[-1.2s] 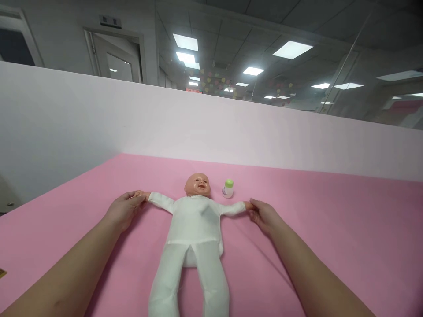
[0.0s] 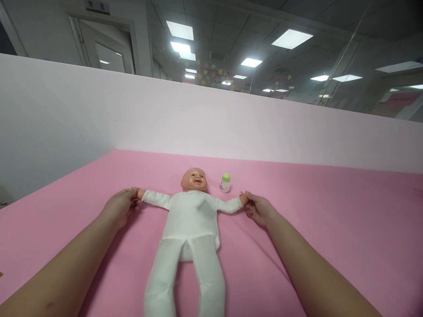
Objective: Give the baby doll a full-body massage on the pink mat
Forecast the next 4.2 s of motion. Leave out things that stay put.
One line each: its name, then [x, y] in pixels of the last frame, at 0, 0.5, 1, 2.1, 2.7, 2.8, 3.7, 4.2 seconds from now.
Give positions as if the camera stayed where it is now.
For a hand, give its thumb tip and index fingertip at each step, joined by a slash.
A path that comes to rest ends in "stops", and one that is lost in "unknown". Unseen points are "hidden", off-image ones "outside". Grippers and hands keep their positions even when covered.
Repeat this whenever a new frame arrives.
right hand: [245, 194]/[243, 195] [244, 191]/[243, 199] [246, 201]/[242, 197] [246, 203]/[242, 197] [243, 196]/[243, 200] [243, 198]/[242, 199] [242, 199]/[246, 204] [245, 204]/[241, 201]

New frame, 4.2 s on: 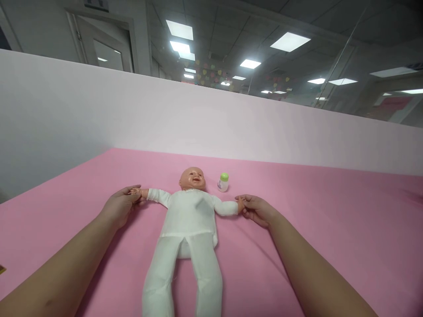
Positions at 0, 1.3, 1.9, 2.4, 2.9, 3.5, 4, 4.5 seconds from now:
left hand: [143, 193]/[141, 186] [143, 192]/[140, 187] [140, 193]/[141, 188] [144, 191]/[143, 190] [142, 194]/[144, 190] [154, 193]/[153, 192] [156, 191]/[154, 191] [173, 215]/[182, 201]
right hand: [242, 203]/[238, 200] [240, 207]/[239, 203] [238, 200]/[236, 201] [239, 208]/[239, 203] [243, 196]/[244, 197] [232, 206]/[232, 205] [234, 191]/[235, 189] [216, 214]/[206, 204]

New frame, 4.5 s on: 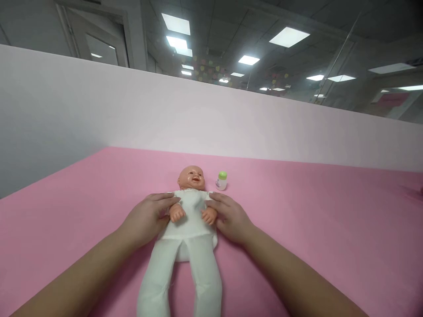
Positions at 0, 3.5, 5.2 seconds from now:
right hand: [215, 213]/[205, 204] [226, 197]/[232, 179] [232, 191]/[238, 179]

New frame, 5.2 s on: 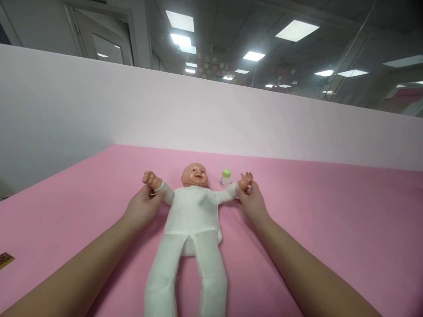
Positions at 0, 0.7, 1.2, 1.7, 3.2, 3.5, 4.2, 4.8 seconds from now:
right hand: [236, 189]/[243, 177] [219, 217]/[205, 207] [236, 187]/[236, 184] [235, 188]/[239, 176] [237, 192]/[237, 190] [237, 187]/[238, 186] [216, 216]/[207, 209] [235, 188]/[236, 184]

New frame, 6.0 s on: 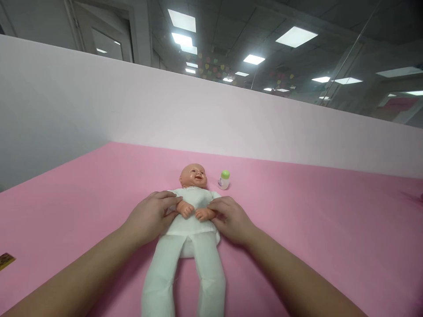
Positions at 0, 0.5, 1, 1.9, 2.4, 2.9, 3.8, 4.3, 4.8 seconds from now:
right hand: [213, 217]/[206, 211] [234, 189]/[235, 186] [234, 190]/[234, 185] [234, 191]/[233, 185] [233, 189]/[236, 183] [213, 201]/[210, 188] [220, 194]/[224, 180] [234, 191]/[235, 191] [218, 201]/[215, 188]

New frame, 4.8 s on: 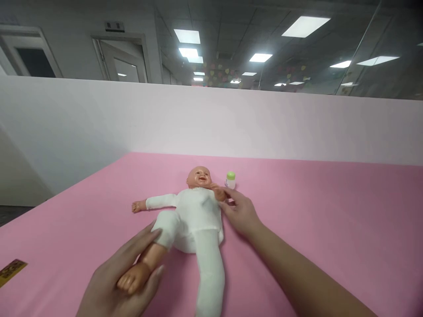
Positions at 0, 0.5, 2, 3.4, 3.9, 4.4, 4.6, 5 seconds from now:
left hand: [157, 266]/[156, 229] [182, 211]/[182, 199] unknown
right hand: [223, 201]/[219, 189] [215, 214]/[205, 205] [233, 192]/[232, 187] [229, 197]/[230, 185] [235, 190]/[238, 184] [218, 207]/[206, 196] [216, 208]/[204, 201] [223, 200]/[219, 190]

